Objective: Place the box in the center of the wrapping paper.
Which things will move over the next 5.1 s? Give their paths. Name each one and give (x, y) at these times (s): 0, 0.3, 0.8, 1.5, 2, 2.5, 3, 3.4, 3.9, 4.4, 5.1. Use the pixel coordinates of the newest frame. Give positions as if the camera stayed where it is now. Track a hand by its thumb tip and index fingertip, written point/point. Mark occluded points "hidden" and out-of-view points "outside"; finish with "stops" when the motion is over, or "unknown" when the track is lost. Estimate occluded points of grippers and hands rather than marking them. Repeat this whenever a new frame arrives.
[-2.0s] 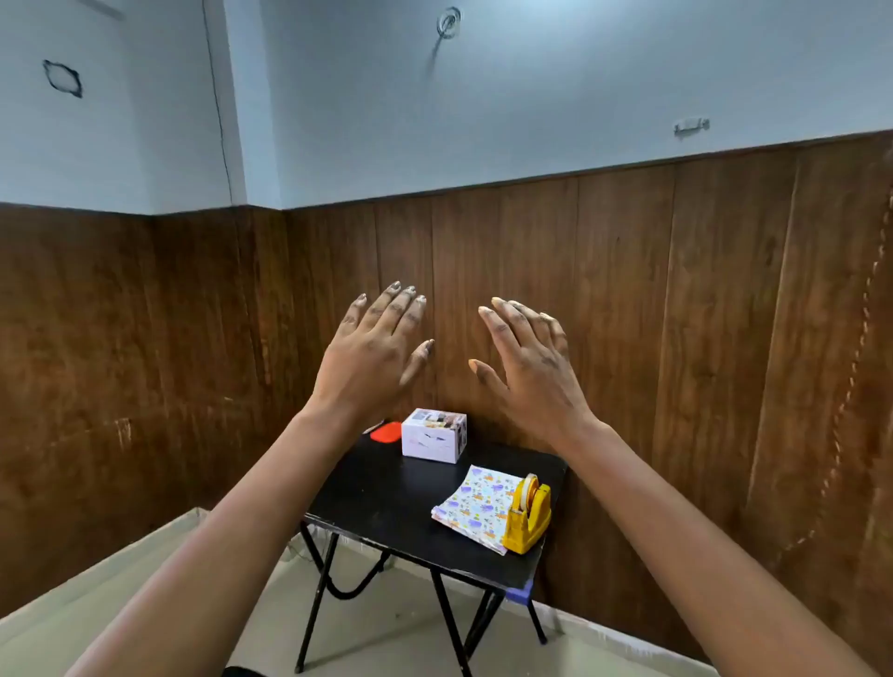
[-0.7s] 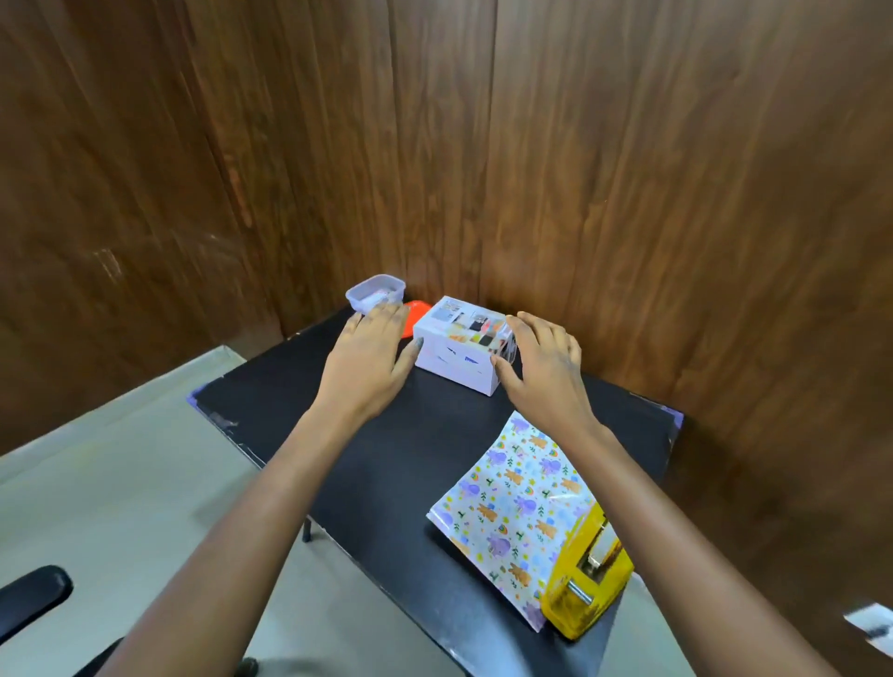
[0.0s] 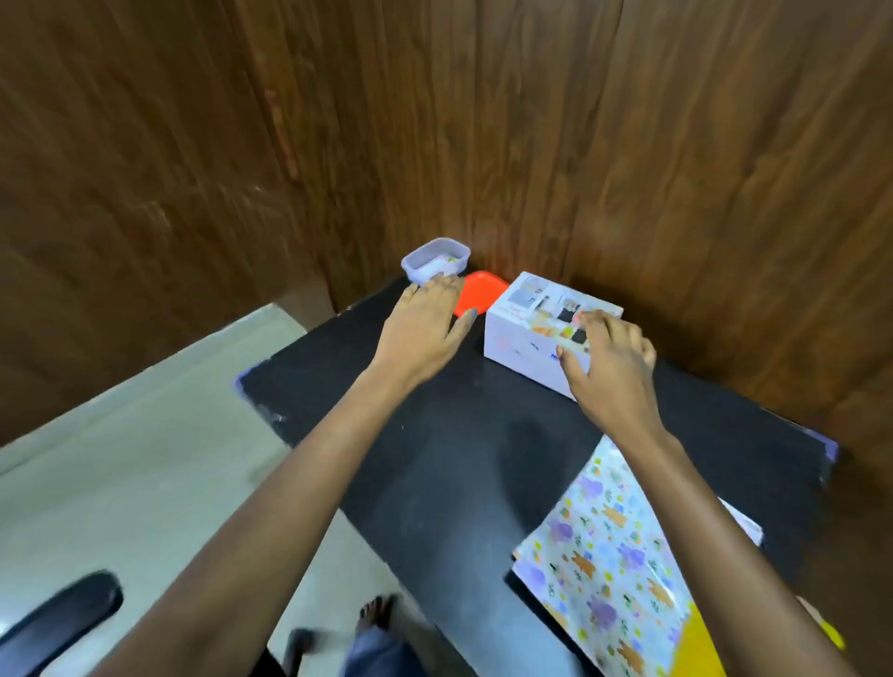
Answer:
white printed cardboard box: (547, 332) (547, 332) (547, 332) (523, 332) (359, 326) (339, 328) stops
patterned wrapping paper: (614, 558) (614, 558) (614, 558) (614, 558) (614, 558) (614, 558) (614, 558) (618, 550) (518, 460) (465, 443) (484, 457)
yellow tape dispenser: (705, 649) (705, 649) (705, 649) (705, 649) (705, 649) (705, 649) (705, 649) (715, 642) (699, 643) (634, 643) (634, 643)
left hand: (468, 308)/(458, 279) (455, 273)/(461, 248) (468, 282)/(471, 274) (477, 312)/(492, 298) (310, 312)/(319, 291) (338, 296)/(349, 286) (541, 482)/(546, 430) (580, 519)/(596, 504) (496, 427)/(502, 423) (467, 402)/(477, 420) (425, 437)/(443, 416)
right hand: (565, 348)/(581, 316) (520, 304)/(546, 284) (534, 323)/(564, 310) (536, 334)/(564, 332) (364, 335)/(383, 327) (404, 342)/(410, 334) (593, 515)/(603, 492) outside/(759, 649) outside/(739, 641) (410, 439)/(437, 432) (562, 446)/(554, 447)

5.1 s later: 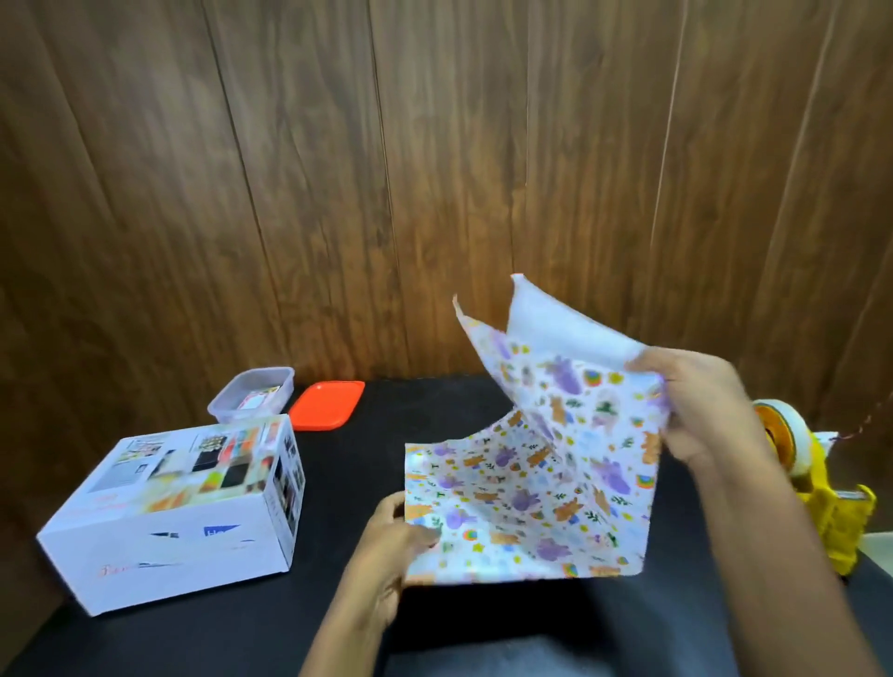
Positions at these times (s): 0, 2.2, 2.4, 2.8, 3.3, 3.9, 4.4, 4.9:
patterned wrapping paper: (551, 461) (453, 519) (442, 513) (508, 533) (470, 573) (449, 553) stops
left hand: (432, 544)/(430, 504) outside/(507, 603) outside/(552, 603) (485, 600)/(513, 603) (431, 594)/(404, 517) (436, 558)/(398, 504) (392, 511)/(375, 471) (105, 486)/(110, 506)
right hand: (621, 369)/(622, 368) (600, 472)/(603, 459) (574, 514)/(573, 503) (632, 520)/(611, 478) (569, 483)/(573, 456) (535, 518)/(552, 486) (498, 484)/(497, 476) (254, 457)/(253, 473)

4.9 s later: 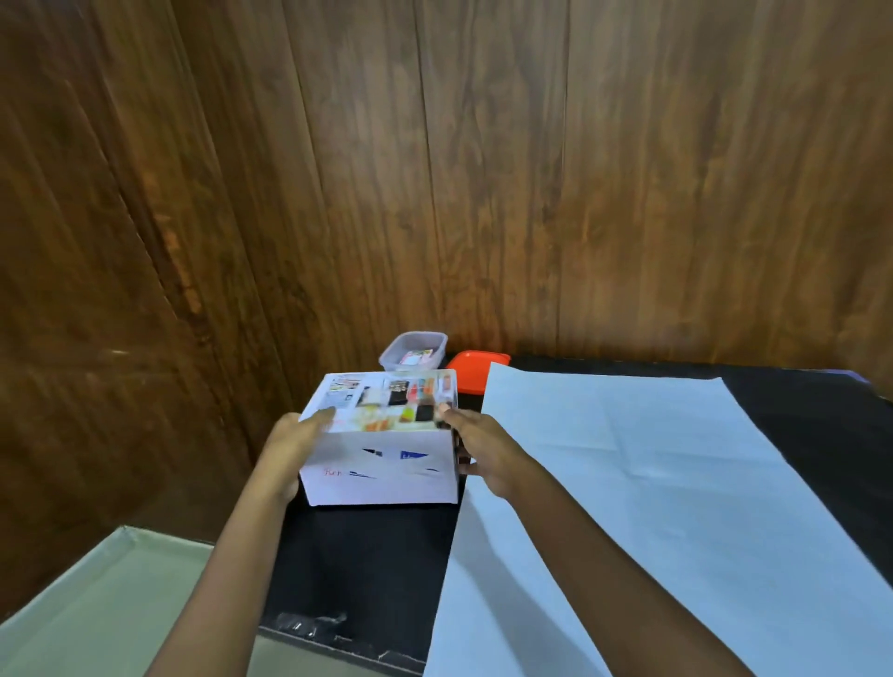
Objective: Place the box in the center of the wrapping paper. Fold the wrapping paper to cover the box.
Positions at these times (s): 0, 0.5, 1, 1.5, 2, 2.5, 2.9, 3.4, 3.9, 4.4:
white printed cardboard box: (382, 436) (600, 417) (636, 461) (638, 465) (652, 539) stops
patterned wrapping paper: (642, 503) (642, 503) (642, 503) (642, 503) (608, 562) (603, 561) (623, 622) (655, 390) (659, 389) (716, 483)
left hand: (331, 408)/(332, 425) (538, 400)/(532, 388) (569, 435)/(568, 420) (549, 392)/(539, 380) (507, 391)/(484, 390) (510, 366)/(509, 360) (512, 350)/(511, 346) (510, 337)/(511, 319) (546, 376)/(488, 317) (620, 541)/(629, 444)
right hand: (440, 406)/(434, 420) (668, 382)/(664, 388) (721, 434)/(717, 439) (700, 405)/(697, 386) (597, 387)/(586, 371) (594, 390)/(597, 392) (603, 423)/(594, 406) (649, 318)/(666, 244) (687, 314)/(684, 324) (721, 488)/(707, 490)

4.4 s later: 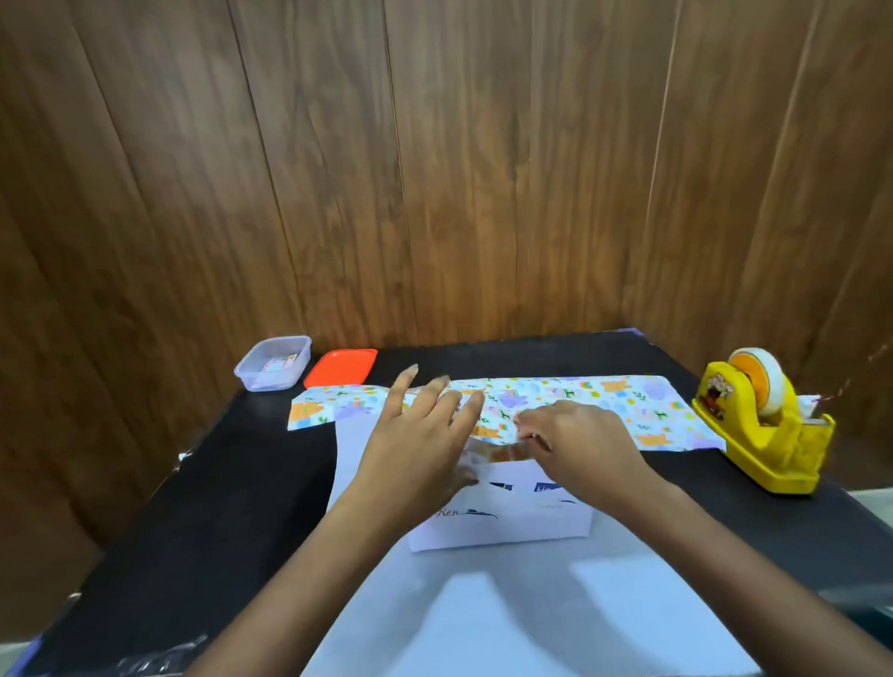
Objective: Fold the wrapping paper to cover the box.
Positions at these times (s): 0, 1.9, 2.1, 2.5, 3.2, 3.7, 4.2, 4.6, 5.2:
white printed cardboard box: (500, 496) (500, 496) (500, 496) (500, 496) (495, 477) (504, 475) (498, 460) (496, 467) (488, 472)
patterned wrapping paper: (509, 412) (481, 419) (486, 425) (506, 440) (504, 429) (503, 441) (498, 420) (499, 416) (476, 408)
left hand: (464, 484)/(462, 401) (323, 390)/(326, 374) (312, 356)/(320, 339) (496, 479)/(477, 396) (501, 472)/(493, 397) (498, 489)/(494, 400) (482, 472)/(484, 395) (485, 471)/(485, 397) (454, 388)/(429, 369)
right hand: (529, 422)/(522, 427) (484, 409)/(470, 385) (481, 411)/(470, 384) (482, 403)/(470, 388) (509, 504)/(529, 515) (539, 582)/(544, 595) (564, 610)/(548, 621) (539, 407)/(533, 424) (476, 389)/(471, 366)

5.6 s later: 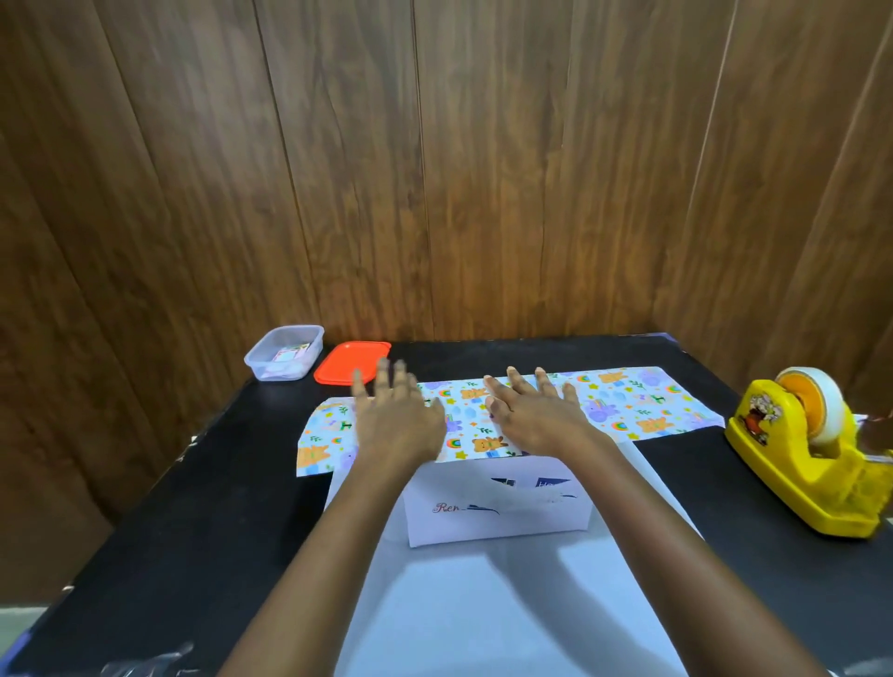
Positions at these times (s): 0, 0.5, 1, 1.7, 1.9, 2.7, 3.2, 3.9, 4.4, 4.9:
white printed cardboard box: (497, 489) (497, 489) (497, 489) (489, 479) (495, 476) (510, 467) (515, 471) (511, 479) stops
patterned wrapping paper: (488, 422) (492, 421) (512, 434) (496, 433) (504, 424) (505, 412) (511, 420) (502, 417) (511, 409) (508, 407)
left hand: (434, 394)/(409, 366) (467, 397)/(451, 367) (475, 439)/(441, 445) (463, 499)/(407, 457) (465, 492)/(411, 445) (448, 474)/(423, 442) (510, 450)/(477, 382) (462, 462)/(462, 398) (443, 379)/(438, 363) (356, 386)/(351, 394)
right hand: (492, 404)/(488, 370) (491, 395)/(497, 367) (554, 417)/(536, 404) (544, 474)/(529, 413) (544, 466)/(528, 408) (554, 463)/(530, 400) (560, 463)/(521, 396) (477, 393)/(473, 370) (479, 388)/(477, 362) (476, 388)/(476, 362)

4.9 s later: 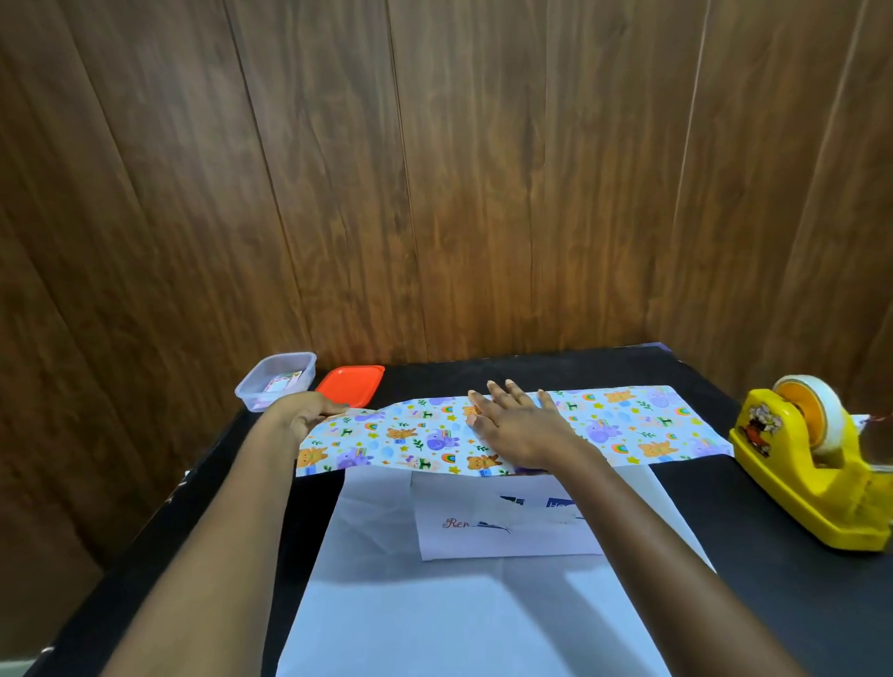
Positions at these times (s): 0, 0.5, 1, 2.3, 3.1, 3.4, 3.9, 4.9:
patterned wrapping paper: (502, 436) (510, 439) (512, 457) stops
yellow tape dispenser: (812, 463) (812, 463) (812, 463) (812, 463) (812, 463) (820, 465) (772, 466) (768, 465)
left hand: (349, 417)/(344, 425) (504, 470)/(478, 394) (510, 494)/(490, 404) (524, 504)/(508, 420) (525, 514)/(521, 418) (526, 511)/(521, 413) stops
right hand: (471, 414)/(471, 386) (483, 414)/(481, 384) (504, 409)/(495, 389) (516, 422)/(516, 388) (800, 441)/(866, 422) (827, 482)/outside (776, 452)/(809, 467) (817, 472)/(802, 495)

